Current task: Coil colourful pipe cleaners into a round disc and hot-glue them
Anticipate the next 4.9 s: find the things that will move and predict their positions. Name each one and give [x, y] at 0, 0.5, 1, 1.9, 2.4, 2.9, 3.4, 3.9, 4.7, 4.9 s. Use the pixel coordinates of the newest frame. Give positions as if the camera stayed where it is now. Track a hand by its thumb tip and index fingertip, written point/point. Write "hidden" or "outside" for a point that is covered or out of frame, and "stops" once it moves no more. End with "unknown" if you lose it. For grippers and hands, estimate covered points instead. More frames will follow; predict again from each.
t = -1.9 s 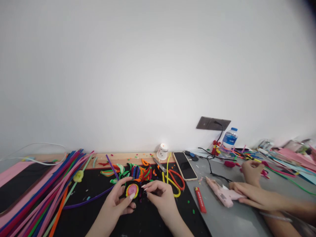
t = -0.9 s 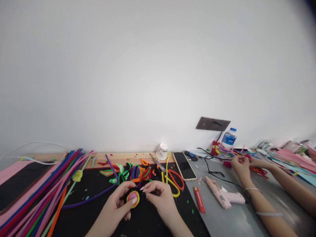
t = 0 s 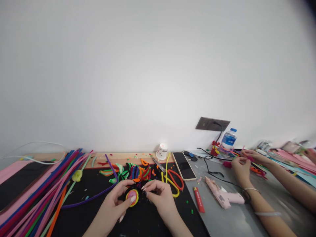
coiled pink, yellow and black pipe cleaner disc: [132, 197] [133, 202] [137, 211] [134, 200] [130, 193] [133, 195] [130, 193] [132, 195] [136, 200] [136, 200]
left hand: [136, 192]/[134, 184] [138, 195]/[136, 192] [142, 204]/[140, 199] [136, 193]/[134, 188] [132, 187]/[127, 182] [135, 189]/[129, 183] [133, 187]/[128, 182] [135, 189]/[130, 183] [139, 194]/[136, 186] [139, 195]/[137, 188]
right hand: [145, 195]/[146, 193] [143, 195]/[146, 193] [147, 187]/[148, 190] [136, 201]/[142, 201] [128, 216]/[133, 207] [129, 218]/[125, 219] [140, 197]/[145, 205] [145, 185]/[148, 200] [136, 198]/[144, 204] [137, 199]/[144, 204]

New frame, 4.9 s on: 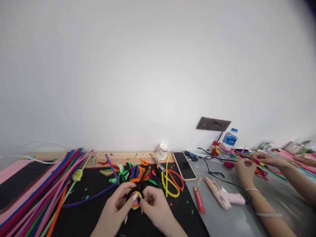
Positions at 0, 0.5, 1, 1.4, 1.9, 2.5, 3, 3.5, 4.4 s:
coiled pink, yellow and black pipe cleaner disc: [136, 199] [135, 201] [135, 202] [132, 198] [132, 198] [131, 195] [132, 198] [134, 200] [135, 202]
pink hot glue gun: [223, 196] [223, 196] [223, 196] [223, 196] [221, 195] [217, 194] [181, 183] [161, 190] [161, 190]
left hand: [138, 195]/[137, 187] [137, 194]/[136, 191] [136, 196]/[136, 191] [133, 192]/[132, 188] [133, 193]/[132, 187] [133, 190]/[130, 186] [134, 191]/[132, 187] [135, 193]/[133, 189] [135, 195]/[135, 191]
right hand: [137, 199]/[144, 204] [140, 201]/[146, 204] [140, 204]/[145, 206] [160, 183]/[161, 189] [231, 198]/[222, 185] [224, 203]/[214, 190] [175, 193]/[172, 183] [158, 200]/[157, 192] [157, 200]/[156, 194]

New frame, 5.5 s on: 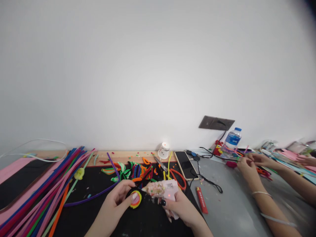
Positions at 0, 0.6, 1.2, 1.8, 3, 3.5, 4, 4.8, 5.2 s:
left hand: [136, 193]/[134, 188] [136, 191]/[134, 187] [135, 190]/[133, 185] [135, 189]/[132, 184] [138, 194]/[136, 190] [137, 193]/[135, 188] [135, 191]/[133, 186] [134, 188]/[131, 183] [134, 188]/[131, 183]

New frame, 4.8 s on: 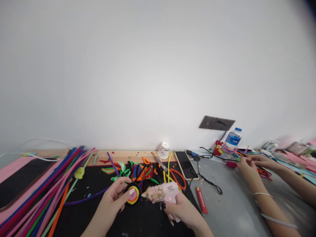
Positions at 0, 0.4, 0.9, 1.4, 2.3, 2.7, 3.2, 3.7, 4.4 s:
pink hot glue gun: [165, 194] [165, 194] [166, 192] [165, 194] [165, 194] [166, 192] [193, 175] [219, 177] [217, 178]
right hand: [160, 205]/[159, 196] [160, 204]/[158, 195] [161, 203]/[160, 195] [161, 203]/[159, 195] [161, 203]/[159, 195] [161, 203]/[160, 194] [190, 180]/[186, 178] [216, 183]/[217, 182] [211, 174]/[212, 168]

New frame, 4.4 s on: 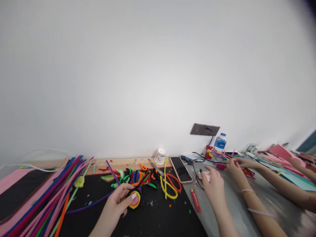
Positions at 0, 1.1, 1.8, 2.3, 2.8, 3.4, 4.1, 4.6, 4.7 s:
coiled pink, yellow and black pipe cleaner disc: [134, 199] [135, 199] [132, 196] [131, 194] [131, 194] [130, 192] [131, 192] [133, 196] [134, 196]
pink hot glue gun: [206, 176] [243, 160] stops
left hand: [137, 192]/[133, 190] [138, 193]/[136, 189] [135, 189]/[133, 187] [133, 188]/[131, 185] [133, 187]/[131, 184] [133, 187]/[130, 183] [134, 187]/[131, 183] [136, 190]/[134, 185] [136, 190]/[134, 185]
right hand: [201, 173]/[202, 168] [150, 185]/[151, 188] [152, 187]/[150, 190] [149, 190]/[147, 194] [147, 192]/[144, 198] [143, 197]/[143, 202] [141, 200]/[140, 199] [138, 205]/[142, 203] [137, 205]/[143, 203]

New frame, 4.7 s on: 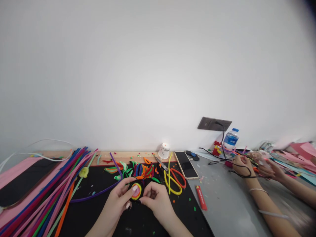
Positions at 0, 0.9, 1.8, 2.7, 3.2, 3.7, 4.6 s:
coiled pink, yellow and black pipe cleaner disc: [136, 192] [137, 190] [137, 190] [146, 179] [147, 178] [146, 179] [143, 182]
left hand: [138, 186]/[136, 180] [140, 186]/[137, 181] [140, 186]/[135, 181] [126, 175]/[131, 174] [134, 182]/[129, 178] [133, 183]/[129, 174] [131, 180]/[129, 177]
right hand: [138, 200]/[145, 199] [137, 198]/[142, 203] [138, 198]/[142, 203] [149, 184]/[152, 191] [150, 184]/[153, 190] [149, 184]/[152, 191] [147, 188]/[150, 194]

